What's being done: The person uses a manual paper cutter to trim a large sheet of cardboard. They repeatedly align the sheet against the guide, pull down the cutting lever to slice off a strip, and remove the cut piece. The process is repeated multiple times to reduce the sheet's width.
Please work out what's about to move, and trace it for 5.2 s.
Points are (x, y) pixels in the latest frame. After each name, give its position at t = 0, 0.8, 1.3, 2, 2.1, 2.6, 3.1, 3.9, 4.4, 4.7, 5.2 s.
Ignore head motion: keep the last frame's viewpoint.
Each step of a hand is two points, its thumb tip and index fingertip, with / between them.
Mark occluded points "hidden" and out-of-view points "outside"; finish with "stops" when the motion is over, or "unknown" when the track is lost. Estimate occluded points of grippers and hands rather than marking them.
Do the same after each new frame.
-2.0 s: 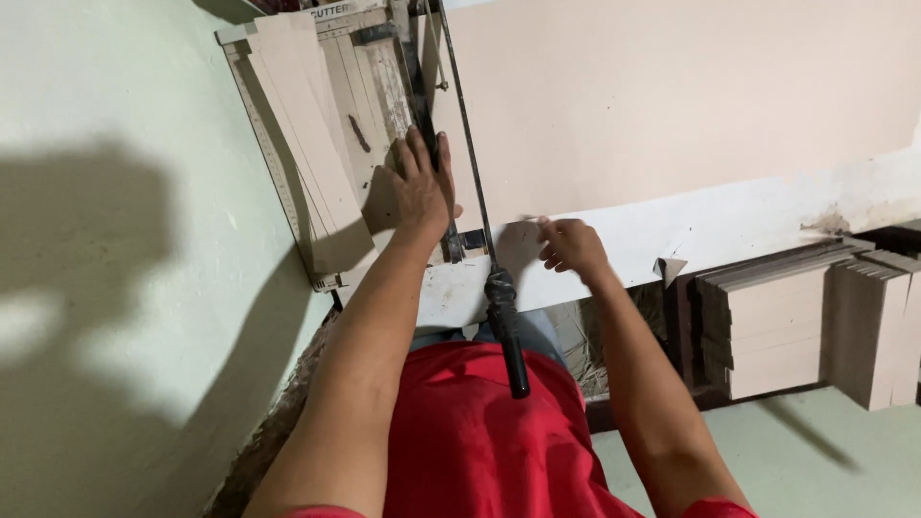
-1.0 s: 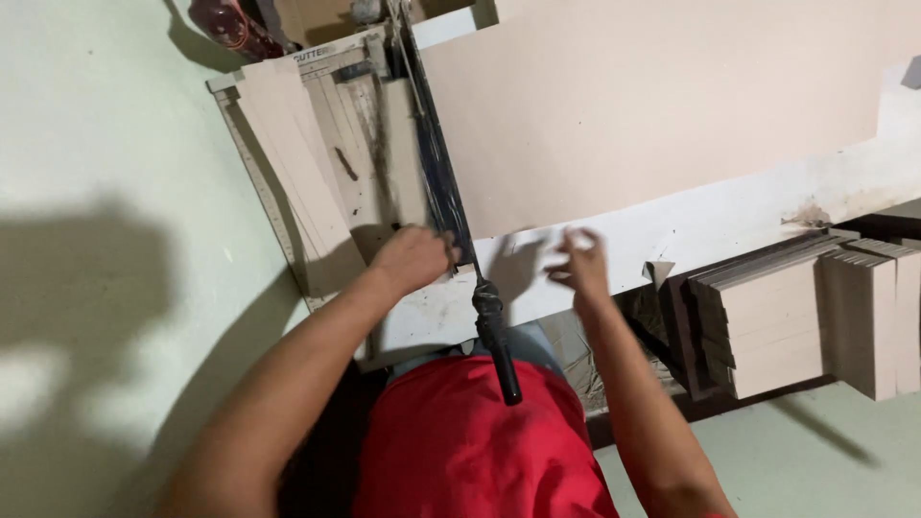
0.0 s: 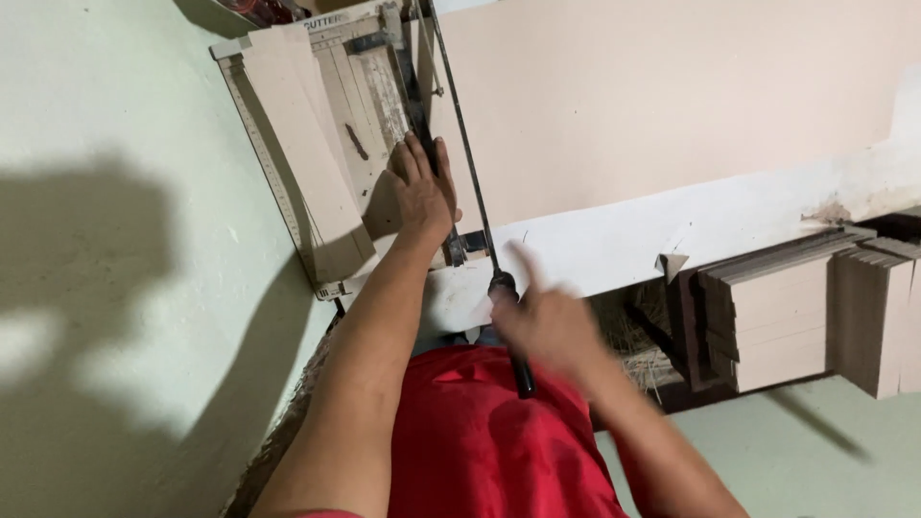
large beige cardboard sheet: (669, 101) (669, 101) (669, 101) (652, 99) (652, 100) (662, 102) (662, 102) (671, 116) (637, 135) (629, 105) (638, 100)
narrow cardboard strip: hidden (440, 122) (412, 138) hidden hidden hidden hidden hidden hidden hidden hidden
narrow cardboard strip: hidden hidden hidden hidden hidden (441, 125) (441, 125) (291, 154) hidden hidden hidden
left hand: (462, 218)/(435, 143) (464, 209)/(437, 141) (434, 242)/(429, 247) (423, 227)/(423, 190) (460, 209)/(441, 143) (454, 205)/(435, 135) (457, 203)/(439, 136) (355, 244)/(368, 242) (450, 191)/(443, 144) (460, 210)/(438, 138) (454, 212)/(438, 137)
right hand: (480, 303)/(508, 252) (495, 307)/(503, 256) (593, 203)/(603, 211) (563, 200)/(561, 215) (561, 198)/(559, 217) (491, 311)/(500, 261) (489, 304)/(501, 258) (604, 211)/(608, 226) (573, 233)/(565, 246) (565, 209)/(558, 225) (489, 309)/(501, 263)

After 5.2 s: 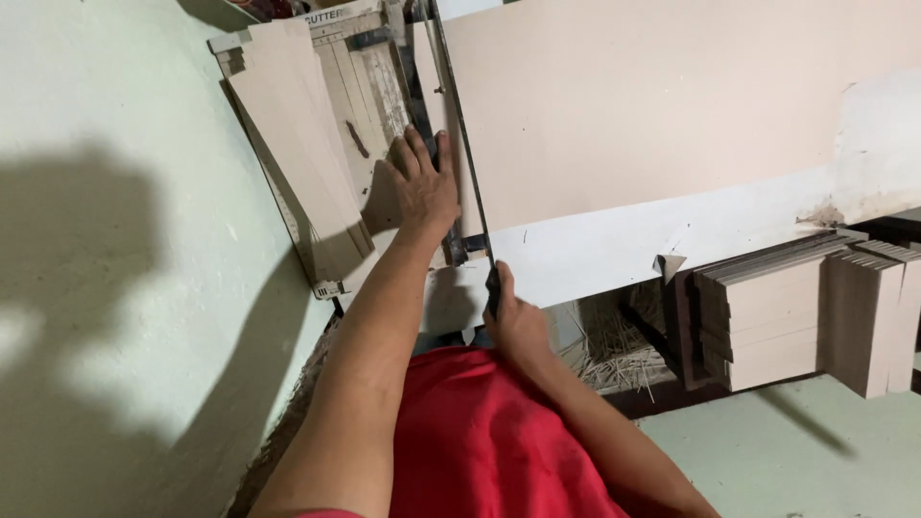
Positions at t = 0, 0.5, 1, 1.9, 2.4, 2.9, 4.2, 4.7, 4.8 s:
narrow cardboard strip: (445, 127) (445, 127) (416, 140) hidden hidden hidden hidden hidden hidden
narrow cardboard strip: hidden hidden hidden hidden (452, 123) (431, 140) hidden hidden hidden
left hand: (456, 210)/(441, 135) (459, 208)/(442, 136) (454, 248)/(445, 259) (456, 204)/(435, 128) (457, 202)/(439, 126) (460, 239)/(452, 249) (464, 210)/(443, 135) stops
right hand: (491, 309)/(503, 262) (491, 307)/(505, 257) (598, 200)/(615, 209) (540, 223)/(541, 237) (498, 296)/(504, 252) (582, 226)/(589, 227) (561, 206)/(555, 224) (498, 304)/(507, 255) (497, 303)/(505, 254)

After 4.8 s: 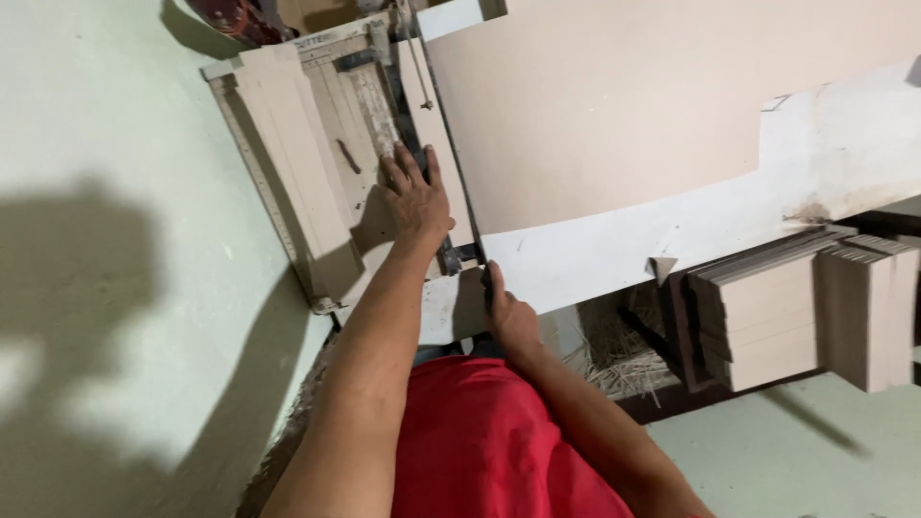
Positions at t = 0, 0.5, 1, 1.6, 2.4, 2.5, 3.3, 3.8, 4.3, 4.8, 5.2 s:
cutter lever with black handle: (488, 276) (494, 291) (494, 291) (487, 296) (496, 295) stops
large beige cardboard sheet: (602, 115) (602, 115) (577, 122) (597, 110) (597, 110) (597, 110) (586, 105) (595, 107) (629, 115) (664, 124) (613, 144)
narrow cardboard strip: (435, 138) (420, 159) hidden hidden hidden hidden hidden hidden hidden hidden hidden
narrow cardboard strip: hidden hidden hidden hidden (431, 142) (393, 151) hidden hidden hidden hidden hidden
left hand: (447, 225)/(426, 152) (445, 256)/(446, 257) (420, 228)/(422, 191) (447, 220)/(425, 147) (455, 242)/(462, 235) (438, 252)/(439, 256) (332, 196)/(273, 168) (331, 195)/(277, 185) (340, 206)/(278, 171) (355, 212)/(300, 165) (411, 239)/(403, 193)
right hand: (489, 313)/(494, 265) (560, 230)/(565, 233) (557, 221)/(558, 231) (474, 328)/(497, 271) (536, 273)/(517, 254) (531, 249)/(523, 244) (468, 261)/(469, 220) (638, 189)/(633, 204) unknown

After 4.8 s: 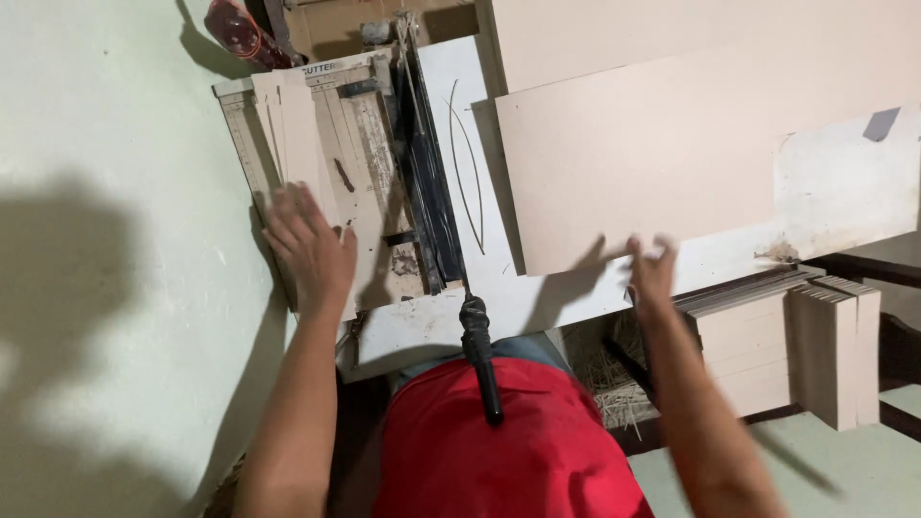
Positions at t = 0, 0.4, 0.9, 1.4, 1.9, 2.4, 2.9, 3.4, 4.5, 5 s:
large beige cardboard sheet: (642, 165) (595, 181) (551, 155) (551, 147) (562, 147) (562, 147) (562, 147) (551, 150) (555, 153) (558, 155)
narrow cardboard strip: hidden hidden hidden hidden hidden (428, 167) (338, 172) hidden hidden hidden
narrow cardboard strip: hidden hidden hidden hidden hidden hidden hidden hidden (431, 180) (306, 180)
left hand: (347, 228)/(299, 182) (399, 258)/(394, 214) (430, 245)/(418, 198) (437, 233)/(415, 166) (430, 232)/(413, 167) (435, 230)/(424, 168) (387, 268)/(380, 278) (430, 230)/(419, 171) (438, 241)/(442, 221) (362, 230)/(326, 175)
right hand: (632, 231)/(656, 237) (572, 262)/(575, 265) (519, 245)/(523, 255) (510, 234)/(505, 252) (449, 361)/(480, 297) (457, 350)/(485, 293) (557, 234)/(575, 246) (530, 239)/(527, 251) (497, 306)/(488, 286) (575, 231)/(580, 246)

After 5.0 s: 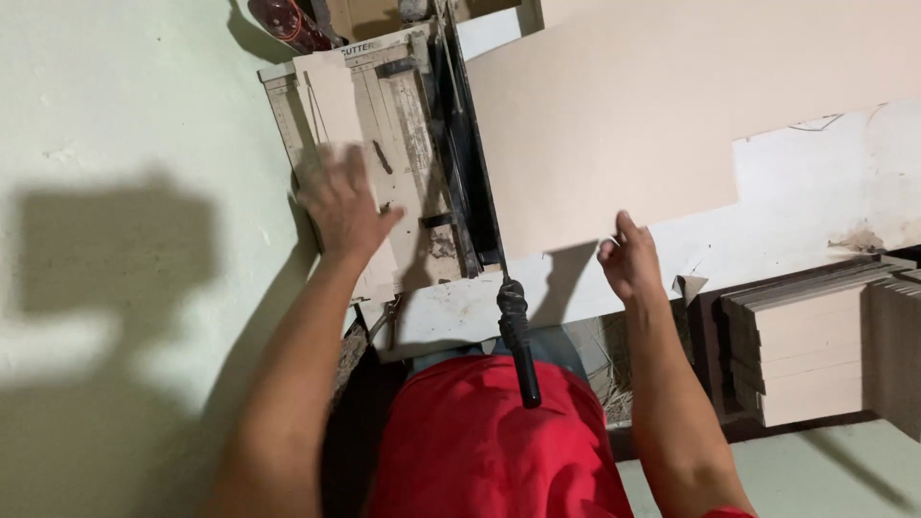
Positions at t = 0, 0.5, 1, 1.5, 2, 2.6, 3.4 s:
large beige cardboard sheet: (604, 132) (582, 125) (585, 120) (585, 120) (585, 120) (573, 133) (582, 128)
narrow cardboard strip: hidden hidden hidden (464, 139) (403, 160) (355, 172) (355, 172)
left hand: (399, 212)/(365, 156) (475, 204)/(447, 136) (471, 217)/(454, 149) (472, 217)/(458, 148) (440, 260)/(439, 265) (477, 223)/(460, 164) (478, 227)/(463, 154)
right hand: (621, 215)/(625, 231) (579, 213)/(576, 228) (492, 328)/(512, 277) (503, 318)/(518, 272) (590, 229)/(598, 235) (578, 223)/(575, 235) (499, 315)/(516, 272)

